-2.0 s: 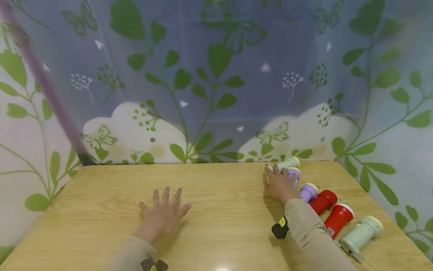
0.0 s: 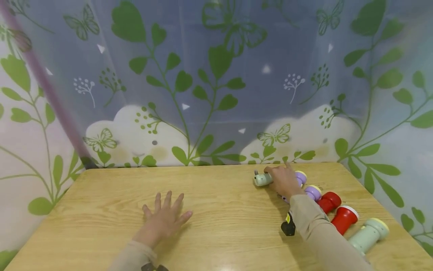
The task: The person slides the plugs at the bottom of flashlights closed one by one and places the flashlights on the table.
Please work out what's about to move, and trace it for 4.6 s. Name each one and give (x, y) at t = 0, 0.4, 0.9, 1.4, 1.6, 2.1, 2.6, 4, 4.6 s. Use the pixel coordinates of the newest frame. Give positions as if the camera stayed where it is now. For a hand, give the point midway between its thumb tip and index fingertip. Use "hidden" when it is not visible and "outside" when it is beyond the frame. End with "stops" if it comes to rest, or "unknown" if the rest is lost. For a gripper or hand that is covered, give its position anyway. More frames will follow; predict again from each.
slim pale green flashlight: (268, 178) (260, 180) (247, 184) (233, 201) (231, 210) (230, 225) (225, 229) (226, 212) (214, 209)
right hand: (265, 175) (258, 178) (242, 183) (223, 195) (220, 204) (216, 210) (212, 216) (215, 198) (211, 199)

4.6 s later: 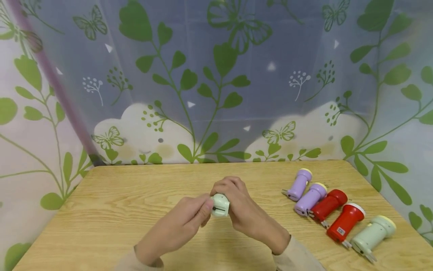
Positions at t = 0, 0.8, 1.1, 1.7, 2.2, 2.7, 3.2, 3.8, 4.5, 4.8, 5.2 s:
slim pale green flashlight: (221, 204) (190, 216) (184, 221) (179, 219) (178, 214) (188, 209) (183, 209) (183, 210) (180, 211) stops
slim purple flashlight: (300, 184) (300, 184) (300, 184) (300, 184) (300, 184) (301, 185) (297, 187) (295, 187) (293, 185) (289, 177) (281, 175)
left hand: (211, 207) (160, 186) (156, 187) (154, 184) (178, 190) (187, 195) (186, 194) (185, 195) (185, 189) (185, 187) (187, 185)
right hand: (216, 195) (190, 213) (186, 212) (183, 207) (242, 175) (296, 173) (293, 181) (292, 182) (289, 181) (282, 174) (273, 172)

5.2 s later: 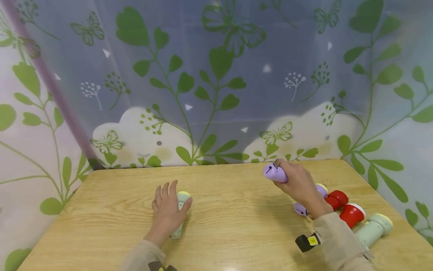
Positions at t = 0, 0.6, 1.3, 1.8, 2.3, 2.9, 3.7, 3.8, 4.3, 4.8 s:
slim purple flashlight: (277, 175) (262, 182) (241, 200) (237, 203) (237, 205) (233, 206) (212, 210) (208, 216) (196, 216) (193, 216)
left hand: (186, 187) (218, 206) (231, 218) (230, 224) (225, 222) (219, 223) (170, 201) (169, 199) (175, 205) (178, 206)
right hand: (271, 172) (248, 180) (225, 200) (223, 208) (224, 202) (223, 206) (209, 208) (205, 212) (196, 217) (194, 213)

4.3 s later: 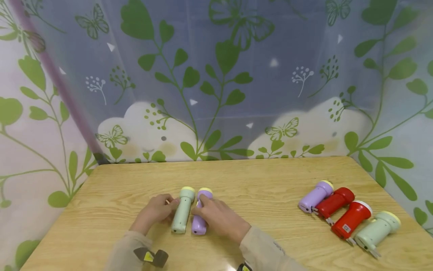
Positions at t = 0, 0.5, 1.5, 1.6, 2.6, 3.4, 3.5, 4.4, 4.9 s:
wider purple flashlight: (316, 196) (316, 196) (316, 196) (316, 196) (310, 196) (296, 189) (294, 190) (282, 211) (274, 212)
left hand: (180, 200) (182, 202) (200, 189) (201, 189) (196, 189) (194, 186) (193, 186) (219, 192) (256, 224)
right hand: (201, 212) (199, 209) (304, 179) (308, 180) (306, 190) (289, 183) (287, 183) (267, 205) (259, 205)

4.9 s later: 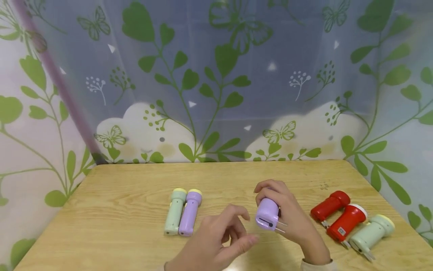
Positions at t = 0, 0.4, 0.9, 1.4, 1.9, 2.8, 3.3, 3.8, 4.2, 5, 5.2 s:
wider purple flashlight: (269, 212) (254, 215) (250, 214) (247, 217) (247, 216) (223, 218) (207, 217) (204, 214) (204, 214) (205, 212) (201, 210)
left hand: (251, 225) (254, 226) (248, 222) (252, 224) (248, 219) (182, 184) (184, 189) (186, 191) (186, 191) (207, 198) (203, 198)
right hand: (255, 206) (239, 211) (236, 210) (233, 211) (232, 211) (223, 212) (212, 203) (211, 194) (225, 191) (327, 198) (326, 200)

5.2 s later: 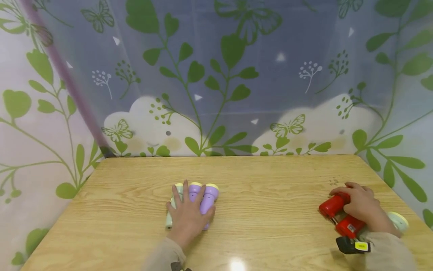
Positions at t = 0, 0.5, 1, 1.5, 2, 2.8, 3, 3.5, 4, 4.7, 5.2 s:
wider purple flashlight: (207, 205) (201, 205) stops
all-red flashlight: (336, 204) (332, 202) (320, 188) (289, 189) (264, 211) (257, 217) (257, 217) (257, 217) (246, 213) (217, 217) (216, 215)
left hand: (209, 192) (204, 192) (204, 188) (234, 194) (264, 224) (259, 224) (257, 222) (247, 217) (191, 178) (195, 187) (196, 188)
right hand: (335, 197) (330, 198) (316, 187) (281, 186) (252, 203) (244, 212) (245, 208) (245, 208) (246, 207) (220, 207) (220, 195)

